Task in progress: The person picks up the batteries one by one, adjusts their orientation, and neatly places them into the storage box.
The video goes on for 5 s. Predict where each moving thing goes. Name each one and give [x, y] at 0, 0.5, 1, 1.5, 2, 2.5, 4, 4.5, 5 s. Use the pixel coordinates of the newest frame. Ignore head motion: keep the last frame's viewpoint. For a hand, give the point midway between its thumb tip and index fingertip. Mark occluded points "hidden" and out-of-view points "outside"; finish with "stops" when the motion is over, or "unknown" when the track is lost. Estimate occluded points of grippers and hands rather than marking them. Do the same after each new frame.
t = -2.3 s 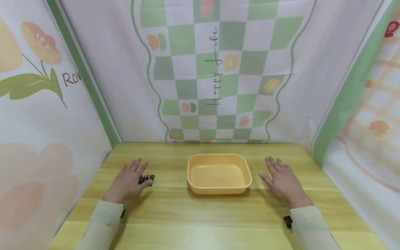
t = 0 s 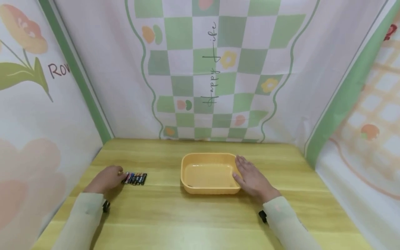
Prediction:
black and silver battery: [119, 174] [123, 172] [122, 174] [122, 175] [122, 175] [121, 173] [135, 165] [144, 161] [151, 162]
left hand: [133, 175] [135, 174] [133, 177] [131, 176] [131, 176] [130, 173] [144, 163] [154, 159] [160, 159]

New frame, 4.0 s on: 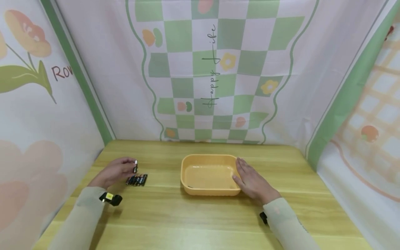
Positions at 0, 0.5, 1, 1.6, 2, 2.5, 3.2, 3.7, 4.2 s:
black and silver battery: [136, 166] [145, 162] [151, 163] [160, 164] [166, 164] [173, 162] [184, 158] [193, 156] [204, 159]
left hand: [144, 164] [154, 160] [160, 160] [169, 161] [175, 161] [182, 159] [194, 154] [202, 153] [213, 156]

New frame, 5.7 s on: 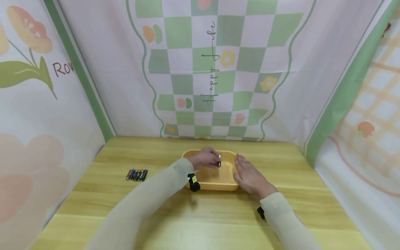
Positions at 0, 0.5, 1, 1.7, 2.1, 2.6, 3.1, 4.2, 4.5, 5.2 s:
black and silver battery: [219, 161] [222, 167] [225, 170] [230, 171] stops
left hand: [229, 159] [231, 166] [235, 170] [240, 169] [240, 170] [240, 171] [232, 169] [195, 161] [169, 160] [137, 164]

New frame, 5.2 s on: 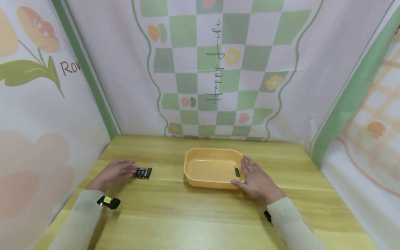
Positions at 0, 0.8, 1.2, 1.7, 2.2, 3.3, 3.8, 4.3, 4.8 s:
red and pink battery: [133, 172] [133, 172] [133, 172] [133, 172] [133, 172] [132, 164] [135, 158] [143, 153] [150, 149]
left hand: [141, 163] [137, 169] [139, 169] [141, 170] [142, 172] [141, 163] [144, 157] [152, 152] [159, 149]

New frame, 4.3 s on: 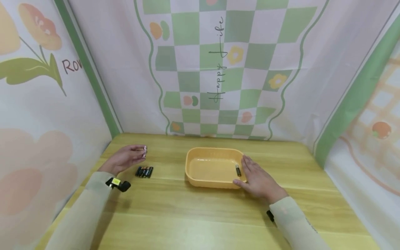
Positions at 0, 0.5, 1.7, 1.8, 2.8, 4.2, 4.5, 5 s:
red and pink battery: [144, 152] [151, 149] [175, 145] [179, 145] [194, 149] [220, 156] [223, 157] [228, 161]
left hand: [153, 151] [161, 148] [185, 143] [187, 143] [203, 147] [229, 155] [233, 156] [238, 160]

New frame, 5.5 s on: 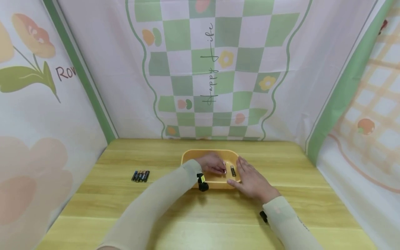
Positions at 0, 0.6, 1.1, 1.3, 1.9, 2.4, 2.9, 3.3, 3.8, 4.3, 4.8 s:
left hand: [235, 168] [236, 171] [236, 171] [236, 171] [230, 163] [220, 158] [213, 157] [204, 159] [192, 159] [179, 161] [166, 160]

